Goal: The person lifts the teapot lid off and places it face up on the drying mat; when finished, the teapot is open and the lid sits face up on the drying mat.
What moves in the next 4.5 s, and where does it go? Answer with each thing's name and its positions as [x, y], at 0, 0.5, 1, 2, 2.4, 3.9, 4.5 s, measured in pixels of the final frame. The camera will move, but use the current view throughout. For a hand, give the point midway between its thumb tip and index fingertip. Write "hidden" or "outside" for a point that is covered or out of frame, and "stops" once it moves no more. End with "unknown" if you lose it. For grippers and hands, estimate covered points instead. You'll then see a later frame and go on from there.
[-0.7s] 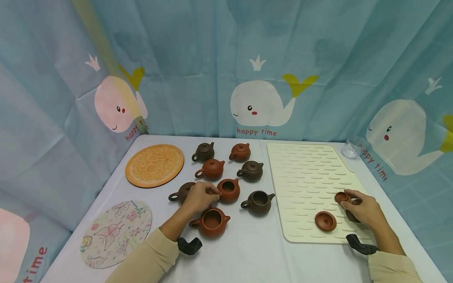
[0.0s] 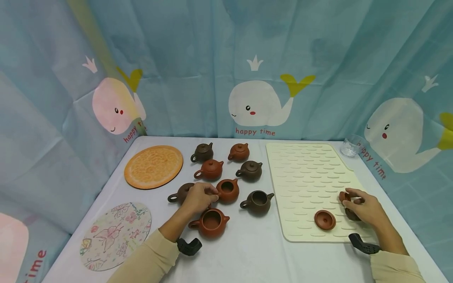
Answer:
left hand: [213, 197] [214, 197] [213, 197] [213, 197] [213, 197] [181, 172] [171, 179]
right hand: [343, 197] [341, 199] [338, 197] [332, 197] [333, 194] [334, 163] [300, 160]

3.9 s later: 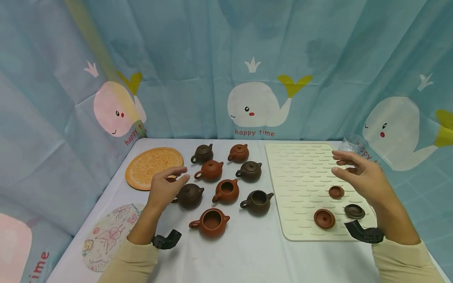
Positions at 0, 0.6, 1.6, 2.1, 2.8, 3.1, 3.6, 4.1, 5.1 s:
large dark brown teapot lid: [189, 190] [189, 190] [189, 190] [189, 190] [189, 190] [189, 190] [187, 191] [186, 191] [184, 177]
left hand: [182, 173] [172, 180] [170, 194] stops
right hand: [331, 162] [297, 158] [235, 162] [211, 167] [187, 182] [182, 185] [180, 191] [180, 191] [184, 178]

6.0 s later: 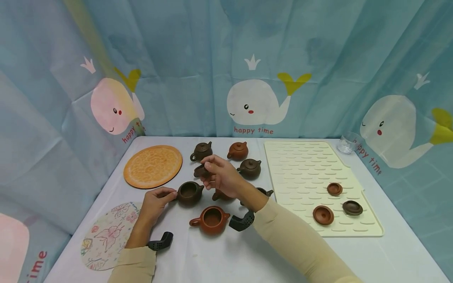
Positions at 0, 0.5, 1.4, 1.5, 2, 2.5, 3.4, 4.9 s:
large dark brown teapot lid: [202, 171] [224, 170] [274, 174] [278, 175] [304, 178] [317, 184] [312, 192] [312, 192]
left hand: [171, 193] [171, 194] [171, 193] [171, 193] [172, 193] [172, 193] [171, 192] [176, 168]
right hand: [197, 164] [215, 171] [269, 176] [274, 176] [300, 178] [312, 183] [309, 191] [327, 161]

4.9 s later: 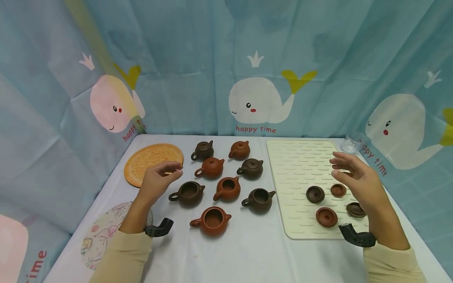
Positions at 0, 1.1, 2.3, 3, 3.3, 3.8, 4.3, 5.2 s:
small dark brown teapot lid: [252, 164] [252, 164] [252, 164] [251, 164] [253, 162] [254, 155] [261, 152] [273, 152]
left hand: [176, 168] [226, 148] [238, 169] stops
right hand: [332, 163] [272, 149] [250, 161] [247, 163] [250, 160] [253, 156] [259, 146] [270, 152]

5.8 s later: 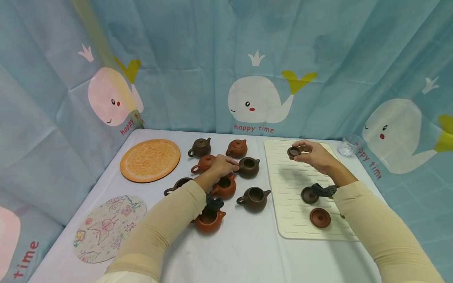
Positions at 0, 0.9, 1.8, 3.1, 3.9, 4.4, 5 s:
small dark brown teapot lid: [294, 152] [323, 162] [331, 174] stops
left hand: [234, 168] [234, 168] [234, 168] [234, 165] [220, 146] [205, 142] [190, 151]
right hand: [290, 153] [320, 162] [328, 175] [333, 167] [328, 151] [310, 147] [285, 143]

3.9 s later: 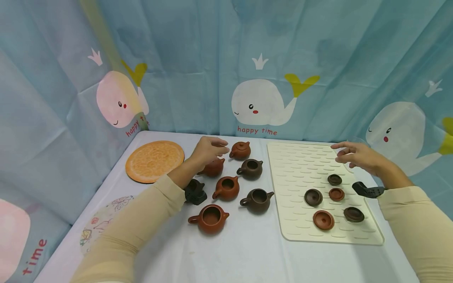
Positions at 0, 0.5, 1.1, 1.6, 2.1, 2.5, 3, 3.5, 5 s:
left hand: [223, 147] [209, 143] [195, 152] [192, 161] [195, 165] stops
right hand: [331, 153] [312, 149] [288, 144] [266, 141] [238, 144] [225, 147] [214, 154] [208, 159] [216, 157]

